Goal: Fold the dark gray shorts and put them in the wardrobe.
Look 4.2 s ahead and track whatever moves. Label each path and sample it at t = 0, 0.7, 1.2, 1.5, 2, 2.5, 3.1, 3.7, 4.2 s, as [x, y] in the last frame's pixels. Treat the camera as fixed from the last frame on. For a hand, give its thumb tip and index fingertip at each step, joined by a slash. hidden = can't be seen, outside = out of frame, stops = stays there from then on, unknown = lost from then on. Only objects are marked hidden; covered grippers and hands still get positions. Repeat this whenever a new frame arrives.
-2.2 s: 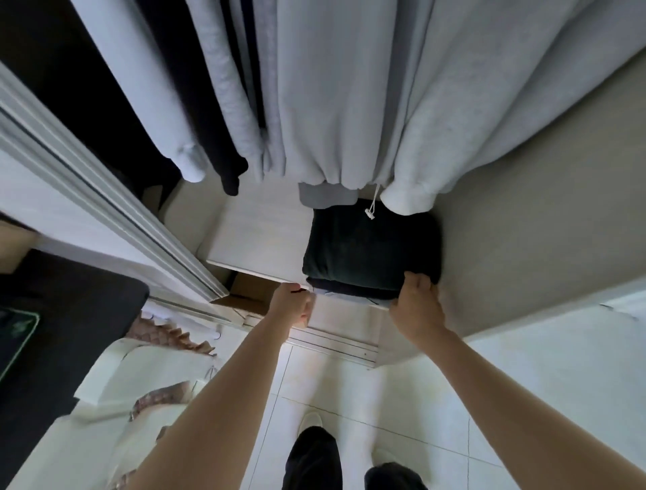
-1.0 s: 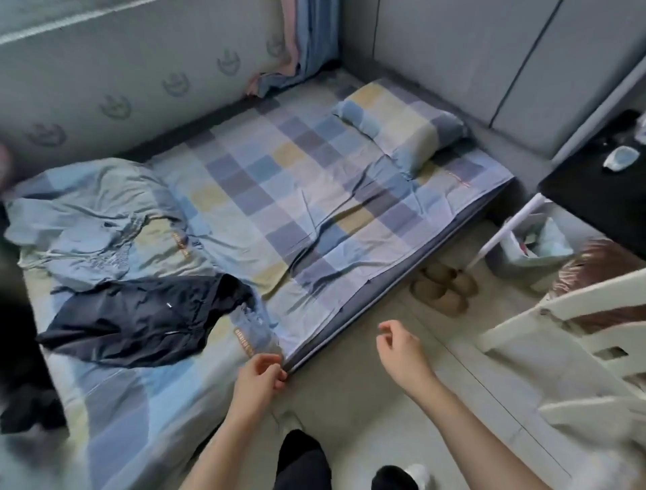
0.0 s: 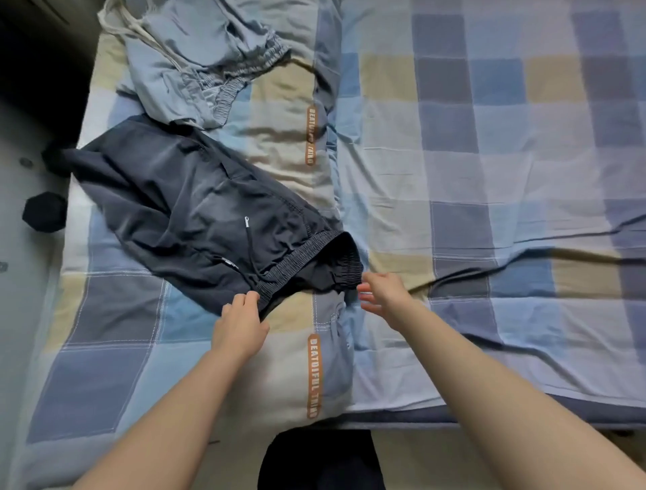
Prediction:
dark gray cargo shorts: [207, 217] [215, 217] [219, 282] [298, 453] outside hidden hidden outside outside
left hand: [262, 320]/[255, 299] [235, 279]/[230, 287] [217, 355]/[186, 278] outside unknown
right hand: [361, 275]/[359, 283] [344, 254]/[346, 260] [323, 324]/[327, 315] outside outside unknown

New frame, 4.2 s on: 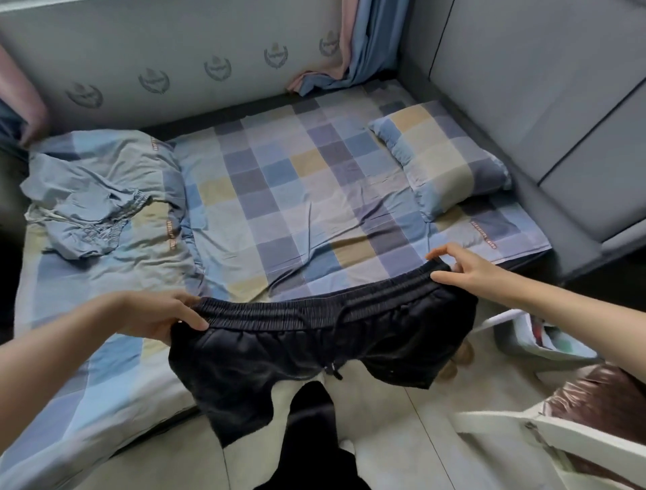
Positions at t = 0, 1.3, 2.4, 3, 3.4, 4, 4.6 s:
dark gray cargo shorts: [321, 343] [308, 255] [303, 259] [311, 261] stops
left hand: [203, 335]/[216, 320] [249, 310]/[237, 310] [319, 300]/[315, 309] [324, 321]/[323, 324] [326, 316]/[323, 316] [333, 262]/[321, 251] [375, 249]/[374, 247]
right hand: [430, 275]/[426, 263] [302, 300]/[311, 301] [373, 278]/[379, 285] [393, 283]/[392, 284] [404, 287]/[401, 287] [346, 209]/[349, 213] [336, 196]/[339, 194]

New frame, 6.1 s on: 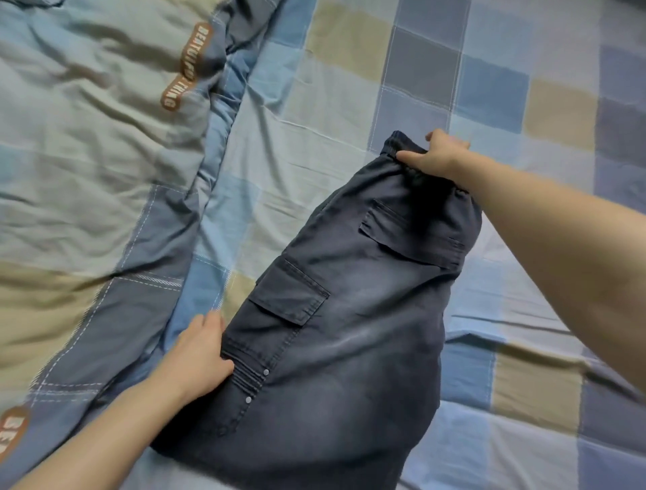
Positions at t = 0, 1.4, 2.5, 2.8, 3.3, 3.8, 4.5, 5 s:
dark gray cargo shorts: [348, 323] [363, 270] [368, 306] [359, 301] [353, 298] [354, 290] [372, 245] [373, 253]
left hand: [232, 360]/[226, 336] [243, 359]/[248, 366] [444, 367]/[433, 364] [391, 365]/[386, 377] [255, 357]/[293, 340] [260, 354]/[283, 337] [271, 296]/[269, 300] [268, 312]/[258, 323]
right hand: [396, 153]/[430, 140] [401, 421]/[398, 408] [420, 419]/[423, 375] [448, 410]/[412, 382] [413, 385]/[382, 351] [422, 394]/[379, 364] [428, 323]/[416, 321] [425, 344]/[424, 348]

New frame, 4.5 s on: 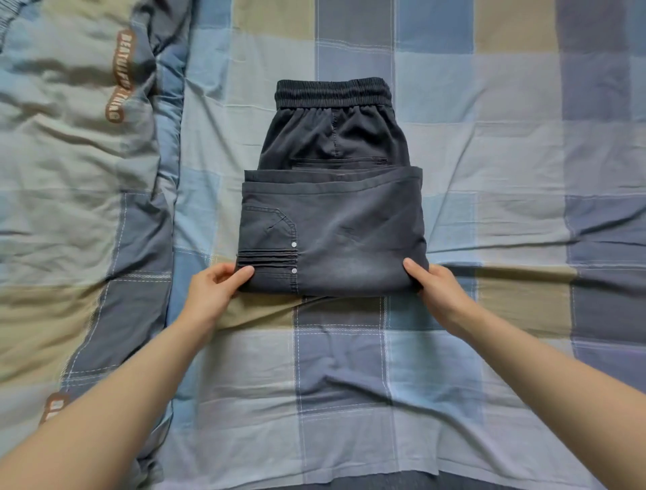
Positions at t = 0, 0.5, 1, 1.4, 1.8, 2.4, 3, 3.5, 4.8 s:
dark gray cargo shorts: [333, 202] [333, 207] [356, 341] [345, 326] [340, 292] [335, 307] [468, 429] hidden hidden
left hand: [250, 269]/[249, 273] [250, 283]/[244, 295] [254, 466]/outside [239, 332]/[238, 337] [275, 293]/[262, 289] [290, 302]/[295, 313] [457, 467]/[410, 413] unknown
right hand: [402, 263]/[393, 264] [402, 283]/[402, 286] [478, 437]/[461, 386] [473, 290]/[479, 299] [405, 259]/[409, 267] [400, 280]/[395, 300] outside/[640, 488] unknown

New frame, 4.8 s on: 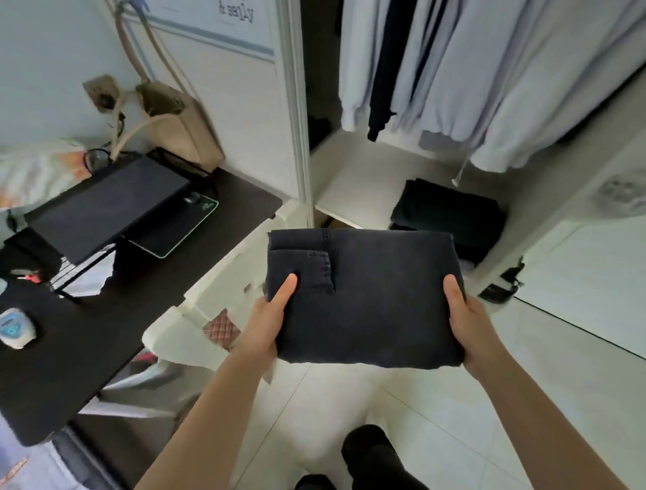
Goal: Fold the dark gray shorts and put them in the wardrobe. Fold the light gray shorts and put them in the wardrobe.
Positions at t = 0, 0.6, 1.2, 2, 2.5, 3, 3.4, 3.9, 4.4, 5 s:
dark gray cargo shorts: [363, 298] [416, 250] [451, 196] [446, 220] [448, 206] [453, 213] [453, 213] hidden hidden hidden
left hand: [299, 274]/[305, 283] [378, 217]/[376, 234] [420, 159]/[417, 178] [407, 203]/[402, 210] [386, 209]/[390, 210] [370, 235]/[374, 228] [323, 414]/[323, 397] outside unknown
right hand: [447, 273]/[431, 286] [470, 230]/[474, 239] [509, 174]/[506, 195] [491, 226]/[510, 217] [487, 221]/[509, 216] [437, 231]/[440, 228] [366, 325]/[357, 314] outside outside unknown

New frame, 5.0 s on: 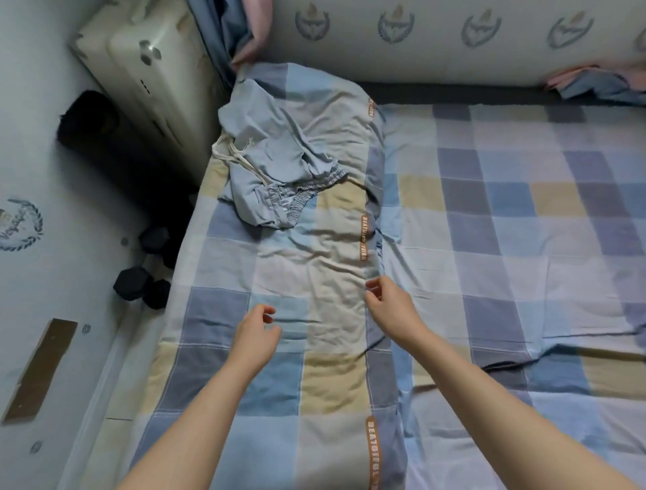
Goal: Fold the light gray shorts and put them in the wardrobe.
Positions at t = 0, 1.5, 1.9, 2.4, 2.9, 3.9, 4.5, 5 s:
light gray drawstring shorts: [273, 160] [277, 213] [299, 258] [354, 340] outside hidden hidden outside
left hand: [274, 327]/[274, 313] [278, 236]/[275, 239] [332, 297]/[338, 271] [288, 302]/[283, 301] [251, 309]/[367, 311] outside outside outside
right hand: [365, 290]/[367, 286] [301, 266]/[294, 250] [326, 316]/[326, 315] [391, 349]/[394, 330] outside unknown

